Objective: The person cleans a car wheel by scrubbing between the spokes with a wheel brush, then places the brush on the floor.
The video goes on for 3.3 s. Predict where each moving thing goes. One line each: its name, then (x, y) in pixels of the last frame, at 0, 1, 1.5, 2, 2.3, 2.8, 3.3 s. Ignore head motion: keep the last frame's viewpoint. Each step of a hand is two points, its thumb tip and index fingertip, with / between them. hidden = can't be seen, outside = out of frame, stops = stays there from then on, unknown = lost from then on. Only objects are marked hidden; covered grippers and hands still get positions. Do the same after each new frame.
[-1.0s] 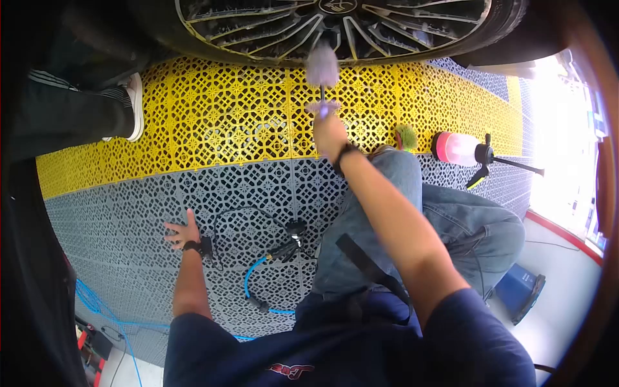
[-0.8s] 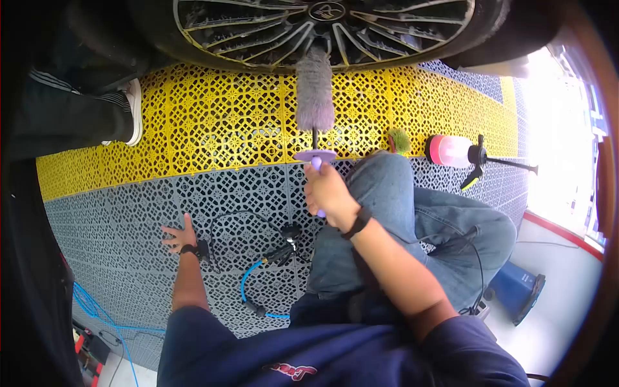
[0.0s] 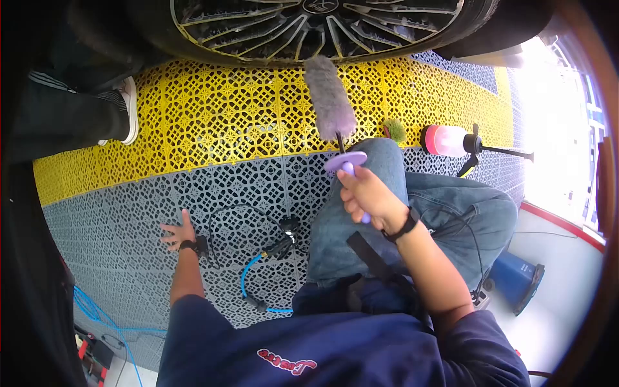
purple fluffy wheel brush: (339, 134) (330, 60) (339, 65) (336, 73) (358, 95) (431, 146) (445, 128)
right hand: (343, 167)/(341, 176) (337, 96)/(334, 93) (341, 90)/(344, 105) (343, 97)/(347, 102) (369, 130)/(376, 136) (453, 192)/(456, 221) (471, 158)/(479, 164)

